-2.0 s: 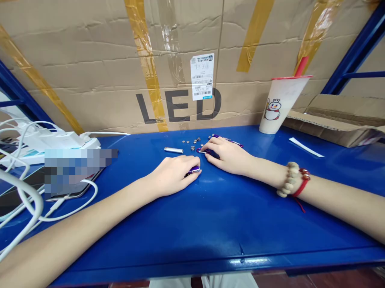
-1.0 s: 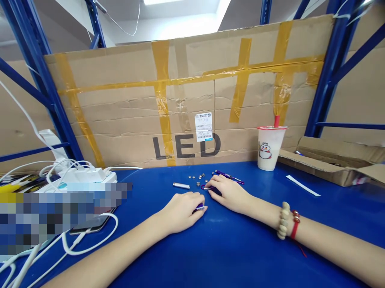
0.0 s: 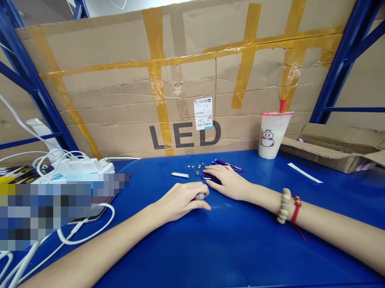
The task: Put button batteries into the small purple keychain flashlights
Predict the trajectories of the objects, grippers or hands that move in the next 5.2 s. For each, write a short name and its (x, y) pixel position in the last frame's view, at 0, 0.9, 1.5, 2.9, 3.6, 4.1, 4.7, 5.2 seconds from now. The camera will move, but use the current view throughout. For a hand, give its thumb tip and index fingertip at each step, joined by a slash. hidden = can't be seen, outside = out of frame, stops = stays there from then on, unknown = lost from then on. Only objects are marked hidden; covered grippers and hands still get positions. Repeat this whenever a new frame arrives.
left hand: (212, 205)/(200, 200) (213, 203)/(198, 206) (213, 204)/(197, 206) (213, 199)/(195, 203) (214, 204)/(197, 206) (212, 200)/(195, 204) (208, 193)/(192, 202) (204, 191)/(194, 202)
right hand: (206, 181)/(203, 172) (210, 175)/(207, 175) (210, 176)/(212, 176) (206, 182)/(211, 179) (208, 176)/(212, 178) (209, 178)/(212, 177) (199, 181)/(197, 177) (200, 183)/(198, 184)

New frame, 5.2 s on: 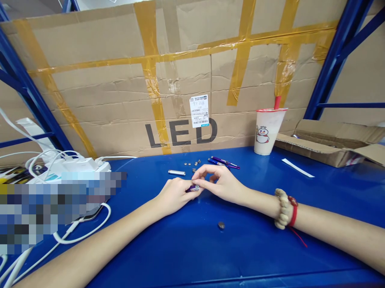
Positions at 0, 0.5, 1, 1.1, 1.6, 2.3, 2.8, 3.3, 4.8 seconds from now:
purple keychain flashlight body: (192, 189) (189, 181) (190, 183) stops
silver button battery: (221, 226) (241, 247) (241, 247) (232, 245) (205, 218) hidden hidden hidden hidden
left hand: (200, 188)/(190, 198) (199, 180)/(190, 194) (202, 181)/(190, 194) stops
right hand: (195, 180)/(194, 181) (199, 185)/(206, 186) (252, 260)/(215, 241) (240, 255)/(216, 241) (207, 224)/(203, 219) (201, 195)/(201, 194) (198, 196)/(203, 196) (199, 190)/(203, 187) (199, 191)/(201, 185)

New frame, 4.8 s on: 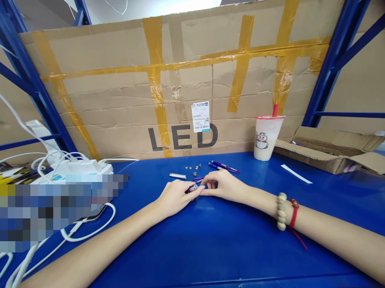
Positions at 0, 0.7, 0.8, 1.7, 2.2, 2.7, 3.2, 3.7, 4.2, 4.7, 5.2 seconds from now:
left hand: (202, 187)/(190, 199) (203, 187)/(191, 199) (202, 188)/(191, 199) (203, 188)/(190, 198) (200, 189)/(191, 199) (196, 191)/(195, 198) (197, 192)/(197, 197) (199, 194)/(197, 200) (201, 195)/(197, 201) (198, 195)/(193, 201) (198, 193)/(193, 200)
right hand: (199, 194)/(201, 189) (201, 196)/(202, 190) (201, 194)/(201, 190) (204, 183)/(205, 184) (201, 181)/(198, 180) (201, 188)/(197, 186) (200, 192)/(196, 187) (201, 196)/(197, 191) (202, 197)/(199, 194) (202, 200)/(204, 197) (201, 196)/(203, 193)

